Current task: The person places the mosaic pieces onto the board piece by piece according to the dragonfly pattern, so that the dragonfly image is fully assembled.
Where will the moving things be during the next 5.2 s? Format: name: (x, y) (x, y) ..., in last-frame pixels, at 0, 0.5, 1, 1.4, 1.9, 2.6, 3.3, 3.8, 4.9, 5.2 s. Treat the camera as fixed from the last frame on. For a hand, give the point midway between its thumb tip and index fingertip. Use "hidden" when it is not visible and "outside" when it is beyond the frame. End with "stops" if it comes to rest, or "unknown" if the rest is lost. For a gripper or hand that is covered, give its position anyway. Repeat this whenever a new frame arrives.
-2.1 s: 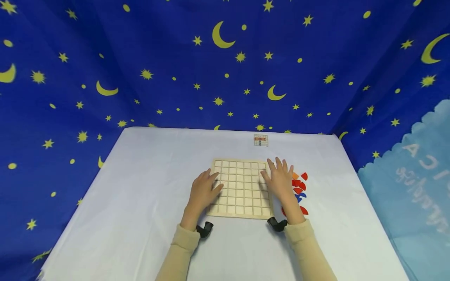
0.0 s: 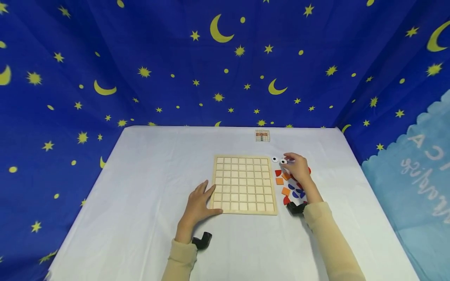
white eye tile: (283, 162) (265, 157) (242, 160) (239, 163) (236, 165) stops
right hand: (281, 159) (263, 155) (240, 158) (235, 161) (232, 164) (232, 167) (244, 159) (264, 153) (274, 158) (274, 157)

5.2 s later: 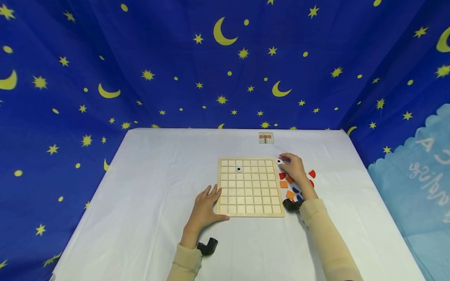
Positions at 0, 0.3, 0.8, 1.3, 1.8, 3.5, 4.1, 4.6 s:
white eye tile: (279, 161) (280, 159) (275, 154) (258, 154) (247, 162) (246, 168) stops
right hand: (278, 160) (279, 157) (275, 153) (257, 153) (245, 161) (259, 163) (276, 166) (280, 173)

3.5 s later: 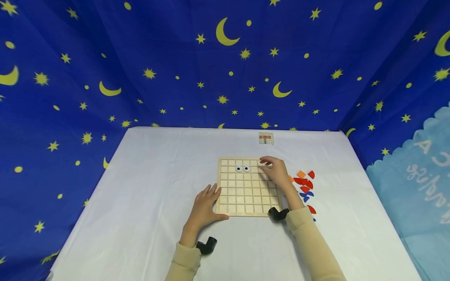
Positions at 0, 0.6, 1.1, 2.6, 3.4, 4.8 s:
red quarter-circle tile: (282, 176) (282, 176) (282, 175) (279, 171) (262, 174) (247, 182)
right hand: (259, 163) (276, 166) (280, 173) (276, 170) (260, 172) (244, 180)

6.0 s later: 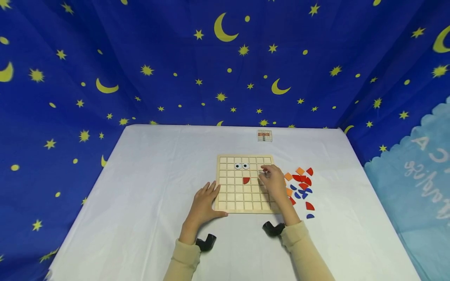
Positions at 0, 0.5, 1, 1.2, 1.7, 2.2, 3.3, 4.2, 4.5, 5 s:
red quarter-circle tile: (309, 172) (309, 172) (309, 172) (309, 172) (310, 171) (310, 170) (302, 164) (272, 159) (266, 161) (258, 162)
right hand: (258, 171) (277, 169) (300, 168) (308, 169) (312, 170) (311, 169) (301, 163) (270, 157) (264, 159) (255, 160)

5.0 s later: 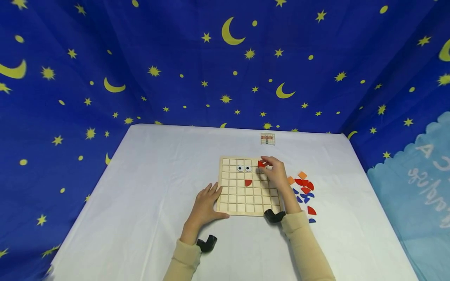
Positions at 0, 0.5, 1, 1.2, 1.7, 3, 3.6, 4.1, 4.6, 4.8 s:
red quarter-circle tile: (261, 164) (255, 166) (250, 174) stops
right hand: (258, 162) (251, 165) (246, 171) (245, 173) (246, 172) (287, 172) (306, 178) (303, 178) (309, 179) (310, 179)

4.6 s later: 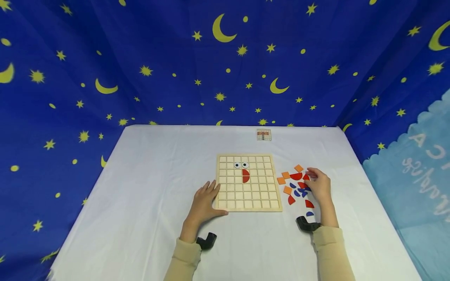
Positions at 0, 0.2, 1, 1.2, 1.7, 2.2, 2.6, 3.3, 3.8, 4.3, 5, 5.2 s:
red quarter-circle tile: (306, 177) (306, 177) (308, 177) (310, 178) (308, 178) (305, 177) (305, 178) (305, 177) (303, 174) (286, 165) (251, 166) (246, 166)
right hand: (306, 174) (306, 174) (304, 173) (307, 174) (309, 175) (306, 174) (303, 174) (302, 174) (302, 171) (284, 163) (248, 164) (243, 164)

